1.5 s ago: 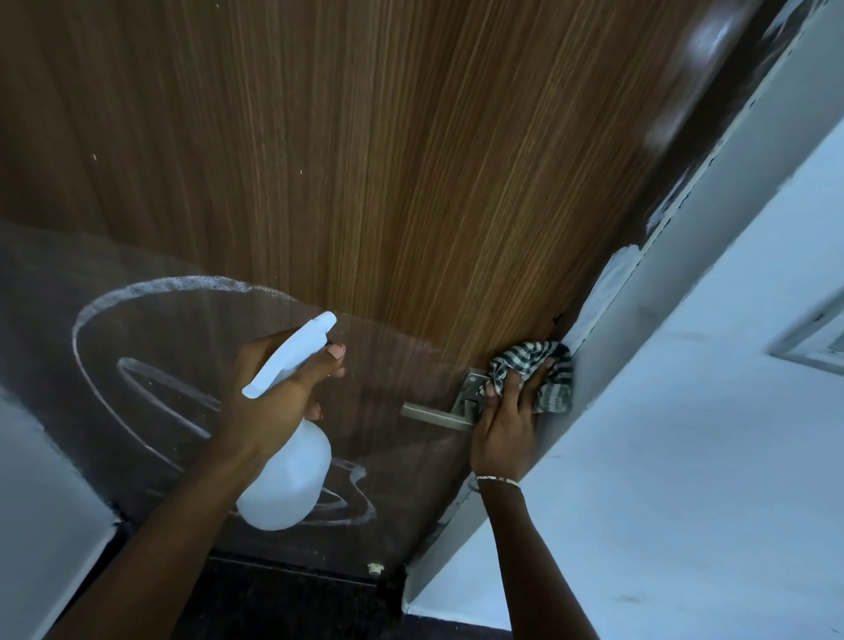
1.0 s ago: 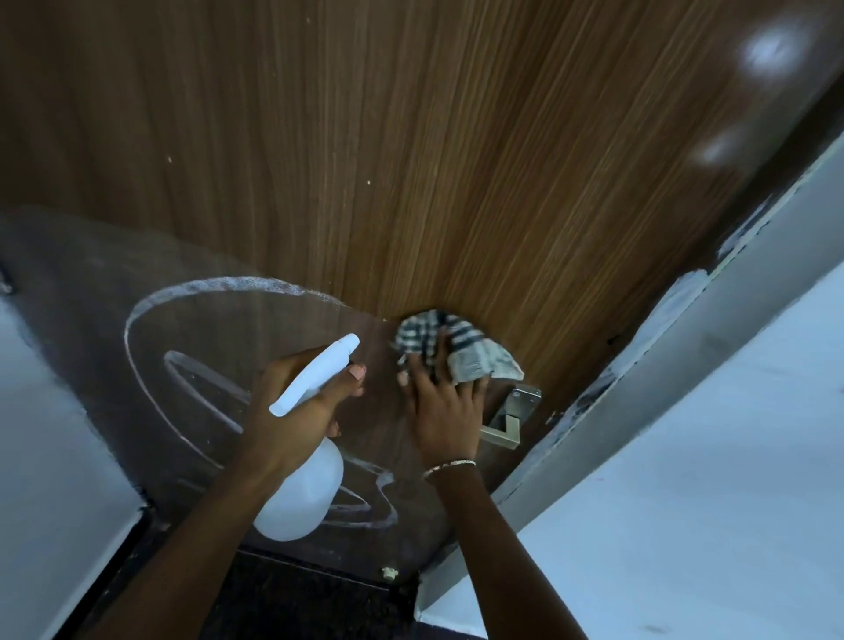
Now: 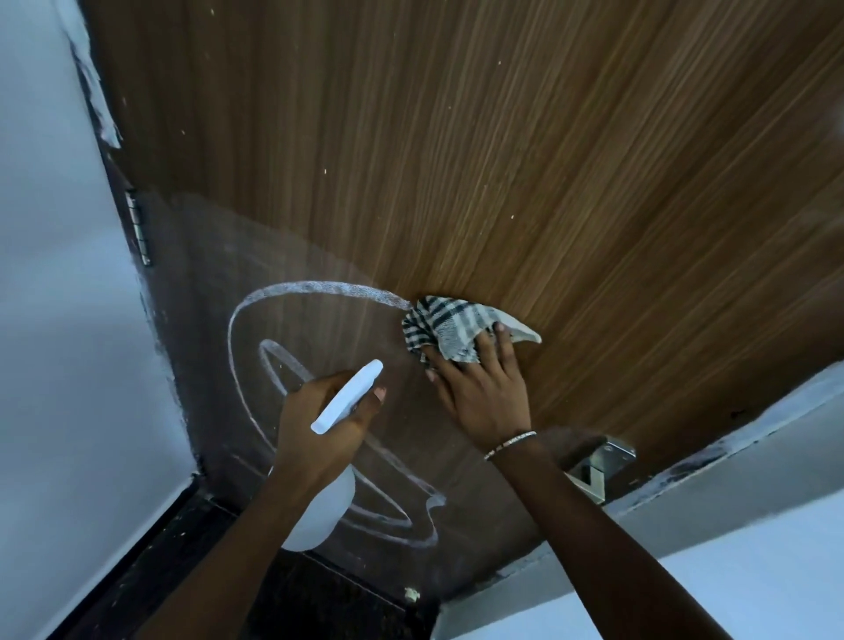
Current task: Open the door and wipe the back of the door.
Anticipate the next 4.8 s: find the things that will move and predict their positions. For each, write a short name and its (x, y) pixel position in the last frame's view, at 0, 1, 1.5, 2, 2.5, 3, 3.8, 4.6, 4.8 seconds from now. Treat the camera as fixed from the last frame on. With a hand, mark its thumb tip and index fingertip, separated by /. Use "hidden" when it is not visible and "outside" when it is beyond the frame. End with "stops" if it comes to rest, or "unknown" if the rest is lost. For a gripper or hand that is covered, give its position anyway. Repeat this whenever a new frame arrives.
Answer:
white spray bottle: (324, 475) (215, 401) (145, 364) (102, 343) (50, 321) (25, 322) (29, 320) (69, 346) (78, 347)
checkered cloth: (460, 329) (436, 329) (273, 230) (335, 271) (178, 177) (186, 259) (195, 275) (316, 304) (279, 280)
left hand: (379, 385)/(372, 386) (252, 312)/(236, 306) (184, 278)/(175, 278) (143, 263)/(130, 260) (83, 243)/(90, 251) (78, 255)/(59, 259) (77, 253)/(58, 253) (99, 273)/(102, 279) (114, 273)/(112, 280)
right hand: (442, 367)/(440, 345) (422, 364)/(422, 350) (277, 269)/(265, 252) (316, 307)/(314, 280) (171, 219)/(168, 201) (185, 284)/(177, 267) (176, 306)/(181, 290) (292, 330)/(307, 325) (258, 314)/(260, 298)

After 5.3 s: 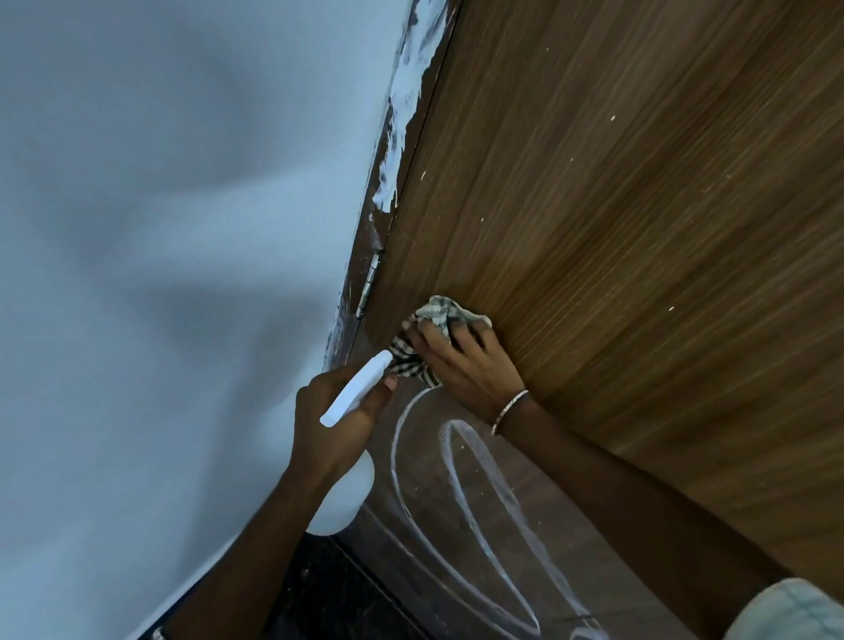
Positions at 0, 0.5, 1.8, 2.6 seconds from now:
white spray bottle: (344, 461) (305, 473) (342, 514) (494, 619)
checkered cloth: (435, 337) (413, 352) (577, 441) (721, 530)
left hand: (390, 377)/(372, 364) (347, 385)/(329, 372) (394, 436)/(385, 422) (561, 526)/(556, 538)
right hand: (432, 346)/(413, 319) (396, 390)/(367, 363) (552, 467)/(532, 429) (690, 549)/(663, 509)

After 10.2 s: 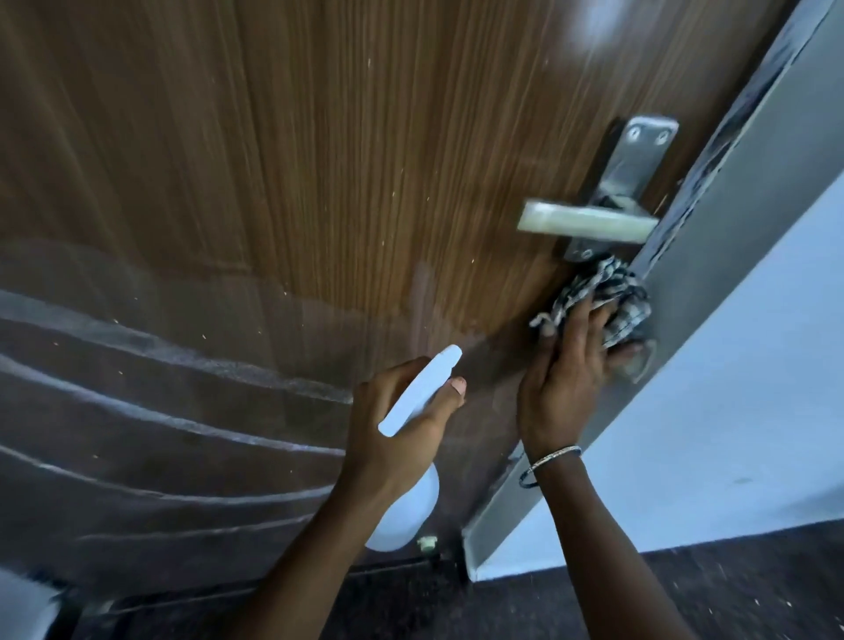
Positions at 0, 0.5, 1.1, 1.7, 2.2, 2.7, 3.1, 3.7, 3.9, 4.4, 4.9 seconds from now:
white spray bottle: (407, 466) (376, 500) (335, 504) (286, 512) (262, 538) (163, 594) (115, 582) (54, 616) (48, 611) outside outside
checkered cloth: (600, 302) (558, 351) (537, 370) (458, 251) (461, 260) (337, 355) (298, 259) (231, 220) (207, 351) (214, 250) (149, 317)
left hand: (465, 377)/(464, 372) (408, 438)/(421, 441) (368, 427)/(367, 426) (308, 418)/(313, 433) (270, 449)/(272, 432) (168, 487)/(179, 498) (101, 477)/(121, 493) (32, 500)/(35, 535) (23, 503)/(39, 520) outside outside
right hand: (558, 326)/(592, 290) (529, 352)/(562, 333) (498, 365)/(536, 333) (381, 261)/(419, 200) (393, 279)/(428, 217) (287, 373)/(293, 330) (231, 285)/(238, 226) (161, 255)/(155, 180) (176, 383)/(156, 338) (147, 288)/(144, 218) (130, 365)/(83, 314)

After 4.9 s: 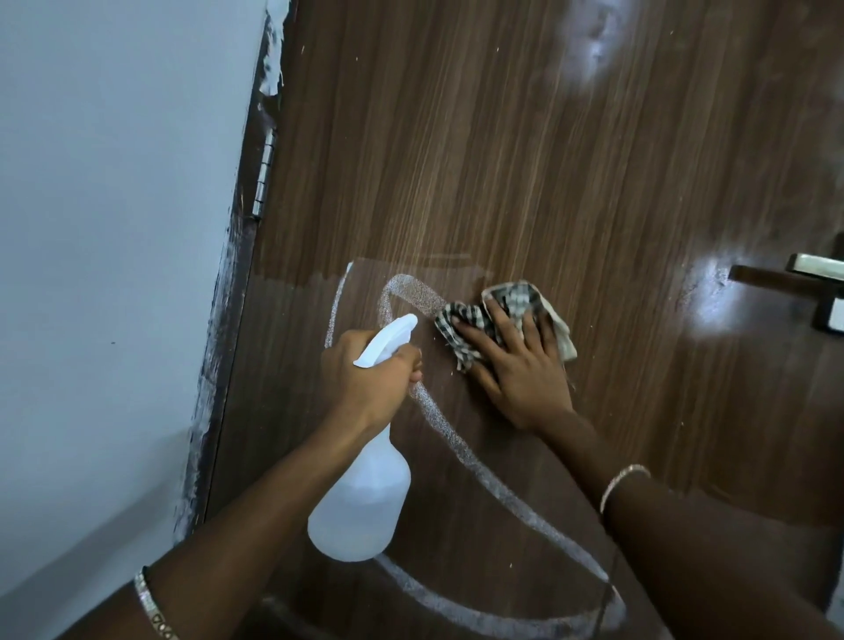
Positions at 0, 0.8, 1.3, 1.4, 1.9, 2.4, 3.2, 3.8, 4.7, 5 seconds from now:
white spray bottle: (367, 453) (338, 448) (301, 447) (297, 452) (269, 445) (236, 448) (201, 459) (175, 494) (178, 540) (192, 533)
checkered cloth: (504, 325) (438, 304) (390, 331) (388, 330) (360, 299) (361, 225) (284, 275) (275, 283) (265, 376) (329, 357)
left hand: (405, 345)/(410, 351) (368, 337)/(363, 334) (340, 340)/(344, 346) (335, 347)/(339, 349) (302, 341)/(313, 351) (273, 334)/(275, 342) (232, 350)/(242, 362) (207, 377)/(215, 386) (222, 409)/(213, 408) (235, 410)/(237, 416)
right hand: (472, 359)/(465, 319) (425, 347)/(405, 313) (371, 379)/(358, 351) (374, 377)/(357, 351) (338, 346)/(326, 317) (333, 261)/(328, 228) (261, 319)/(258, 294) (249, 321)/(245, 289) (239, 430)/(240, 408) (306, 395)/(301, 364)

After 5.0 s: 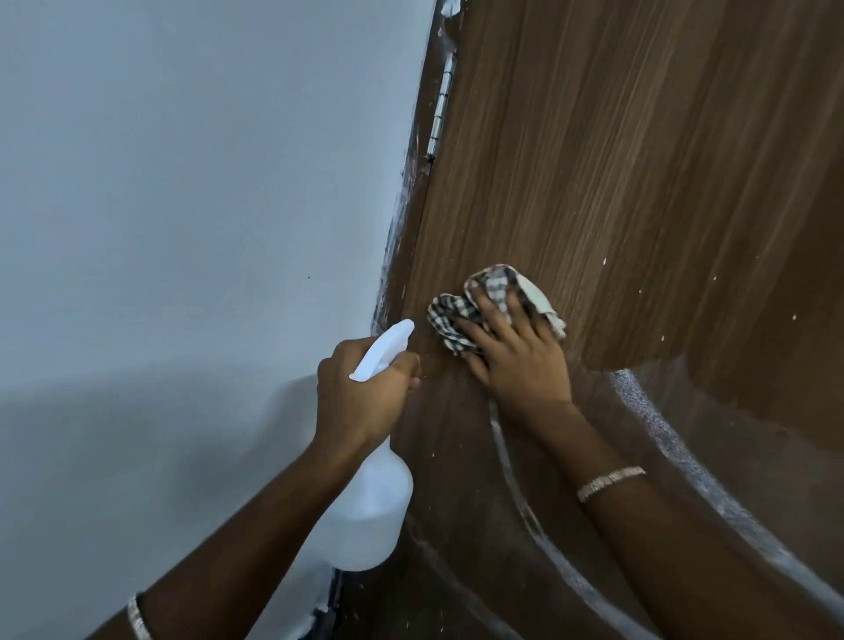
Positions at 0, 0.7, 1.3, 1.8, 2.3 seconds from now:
white spray bottle: (367, 461) (370, 465) (381, 465) (387, 473) (410, 465)
checkered cloth: (496, 309) (470, 338) (431, 313) (585, 366) (489, 291)
left hand: (407, 349)/(409, 354) (406, 349)/(402, 349) (417, 361)/(413, 361) (427, 360)/(419, 360) (448, 351)/(442, 351)
right hand: (470, 347)/(466, 315) (451, 378)/(444, 350) (412, 355)/(408, 331) (552, 403)/(549, 356) (467, 335)/(459, 301)

